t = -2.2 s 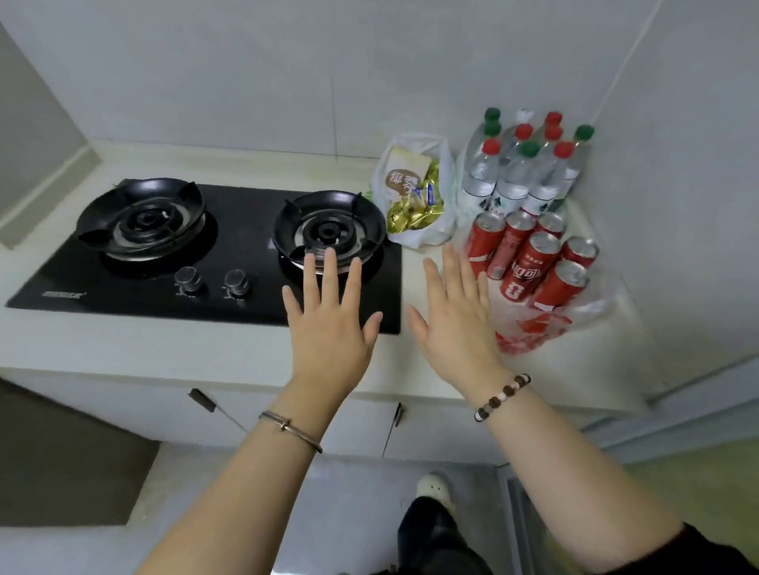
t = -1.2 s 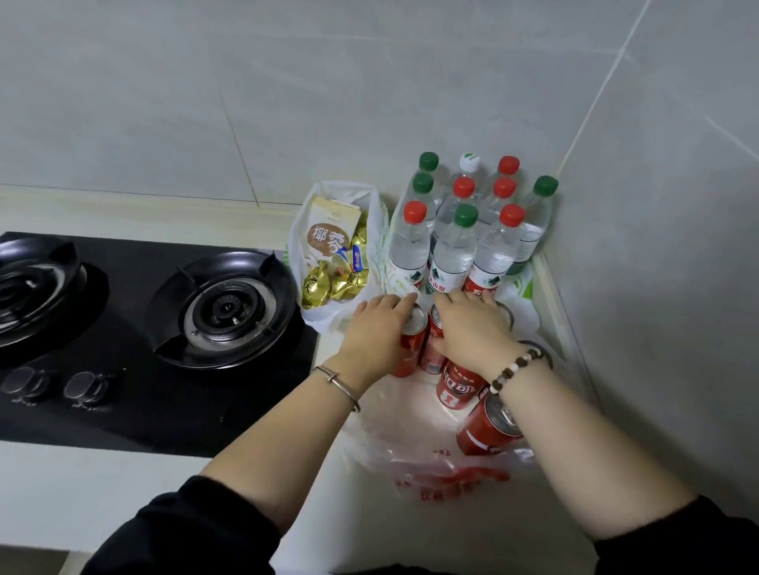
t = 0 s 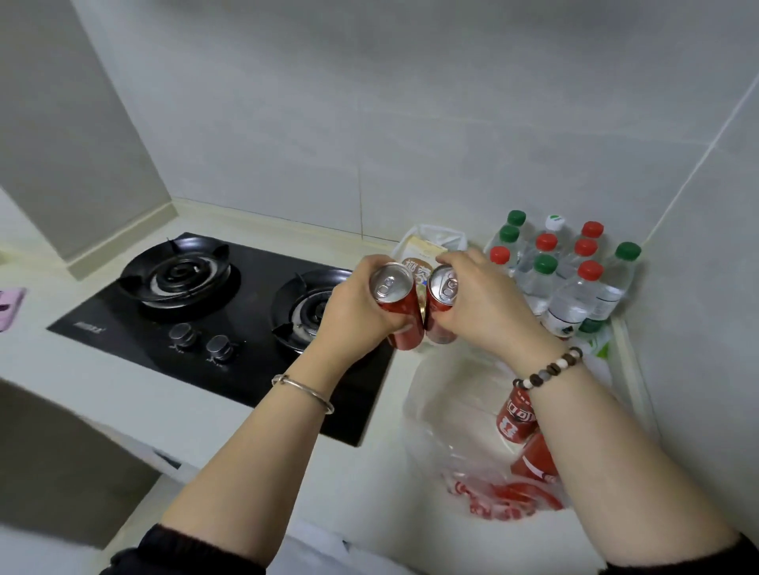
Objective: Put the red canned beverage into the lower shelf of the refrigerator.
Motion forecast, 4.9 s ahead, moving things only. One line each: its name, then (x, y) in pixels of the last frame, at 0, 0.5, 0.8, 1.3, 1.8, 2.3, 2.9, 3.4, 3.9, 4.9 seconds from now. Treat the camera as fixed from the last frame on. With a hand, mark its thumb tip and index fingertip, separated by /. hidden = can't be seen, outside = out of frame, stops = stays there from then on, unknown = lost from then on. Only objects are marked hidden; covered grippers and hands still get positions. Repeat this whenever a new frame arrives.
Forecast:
red soda can: (400, 307) (40, 448) outside hidden hidden hidden hidden hidden hidden hidden
red soda can: (441, 305) (121, 420) outside hidden hidden hidden hidden hidden hidden hidden
left hand: (411, 323)/(396, 264) (76, 459)/(19, 395) outside unknown
right hand: (436, 308)/(435, 252) (122, 453)/(111, 380) outside unknown

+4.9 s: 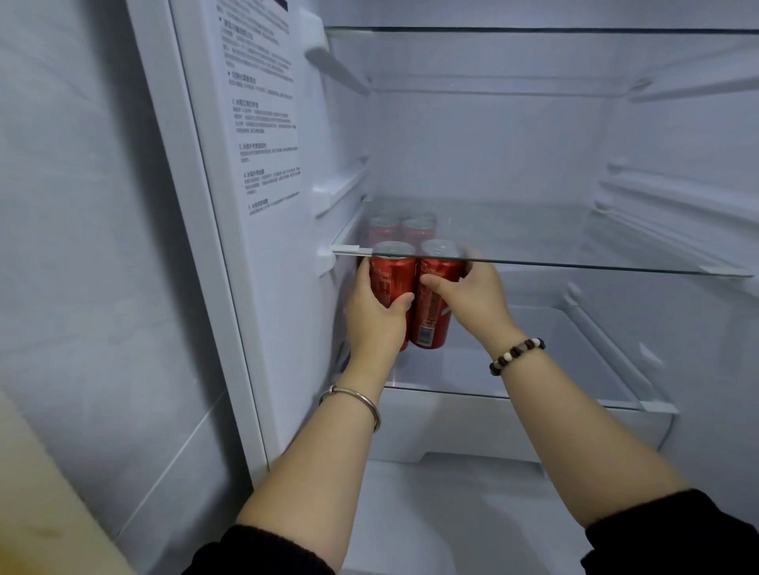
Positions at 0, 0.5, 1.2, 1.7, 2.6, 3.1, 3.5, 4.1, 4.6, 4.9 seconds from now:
red soda can: (393, 288) (391, 290) (377, 272) (378, 270) (378, 269) (376, 268) (377, 269) (369, 274) (370, 283) (370, 283)
red soda can: (435, 294) (433, 294) (421, 282) (419, 279) (417, 276) (417, 277) (417, 277) (408, 275) (409, 282) (409, 282)
left hand: (411, 296)/(382, 254) (402, 319)/(369, 282) (384, 300)/(364, 281) (383, 298)/(358, 276) (395, 286)/(351, 271) (389, 290)/(350, 272) (386, 319)/(362, 279) (386, 322)/(362, 285) (409, 348)/(398, 316) (468, 443)/(469, 390)
right hand: (421, 276)/(436, 250) (426, 321)/(433, 305) (417, 306)/(426, 291) (413, 301)/(424, 286) (438, 264)/(439, 263) (426, 252)/(404, 263) (441, 267)/(424, 276) (429, 273)/(401, 280) (443, 327)/(445, 323) (529, 436)/(546, 401)

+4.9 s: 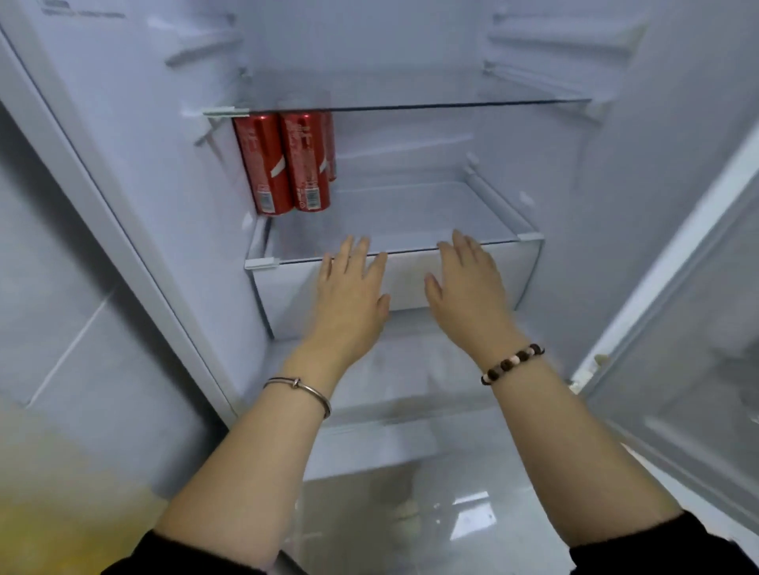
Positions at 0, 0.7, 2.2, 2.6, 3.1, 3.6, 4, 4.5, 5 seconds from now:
left hand: (382, 293)/(377, 249) outside unknown
right hand: (431, 276)/(444, 246) outside unknown

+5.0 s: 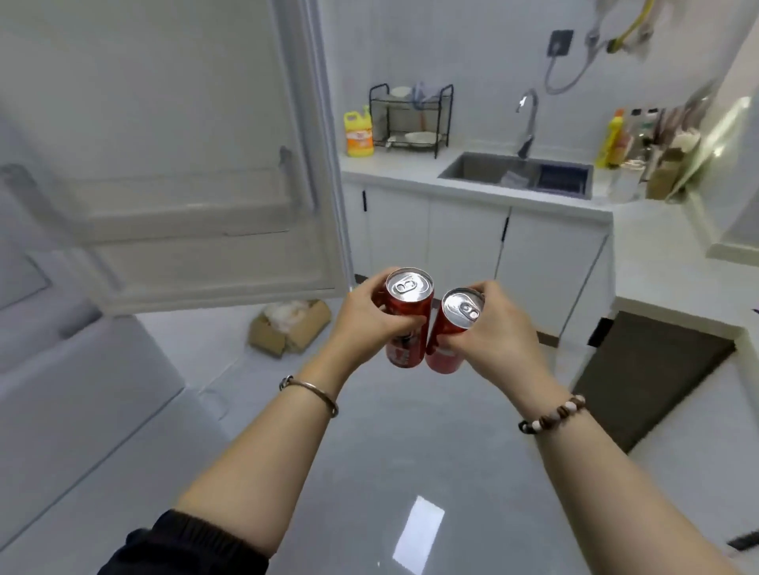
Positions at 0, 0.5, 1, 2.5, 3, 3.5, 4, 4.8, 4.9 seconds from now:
red soda can: (407, 318) (168, 351) outside outside outside outside outside outside outside
red soda can: (453, 330) (217, 337) outside outside outside outside outside outside outside
left hand: (419, 326)/(418, 278) (185, 345)/(156, 308) outside outside outside outside outside outside outside
right hand: (436, 338)/(461, 299) (204, 348)/(204, 305) outside outside outside outside outside outside outside

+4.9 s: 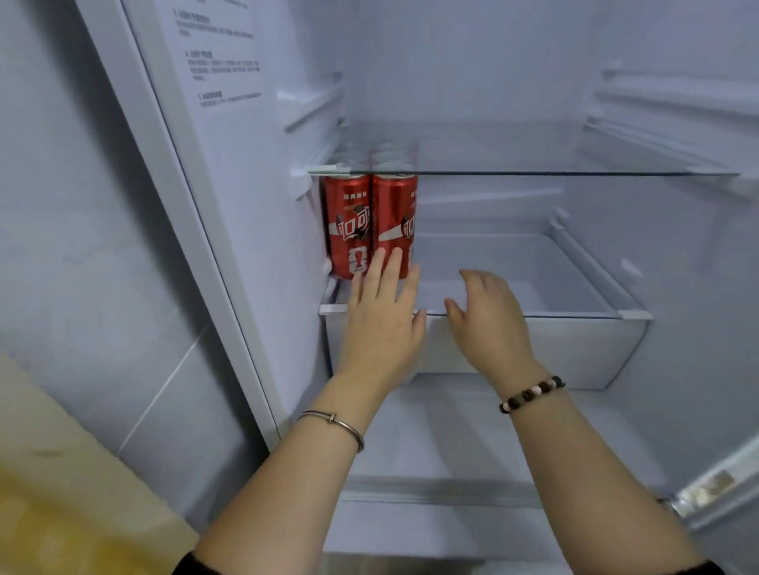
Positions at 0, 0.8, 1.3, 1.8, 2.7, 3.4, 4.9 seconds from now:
left hand: (418, 307)/(409, 265) outside unknown
right hand: (449, 301)/(465, 273) outside unknown

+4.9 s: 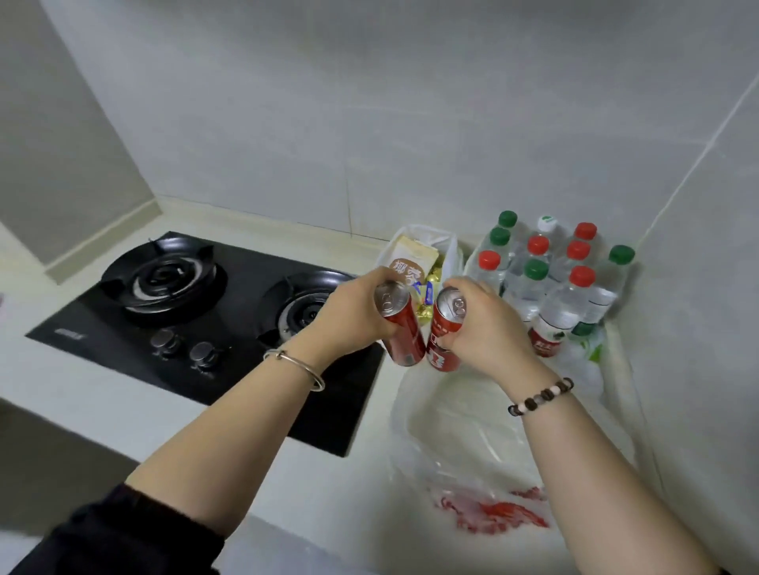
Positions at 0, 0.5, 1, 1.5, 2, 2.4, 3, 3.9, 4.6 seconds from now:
red soda can: (400, 322) (118, 433) outside hidden hidden hidden hidden hidden hidden
red soda can: (447, 328) (110, 429) hidden hidden hidden hidden hidden hidden hidden
left hand: (399, 331)/(404, 281) (130, 431)/(75, 381) outside unknown
right hand: (441, 337)/(441, 282) (161, 422)/(138, 346) outside unknown

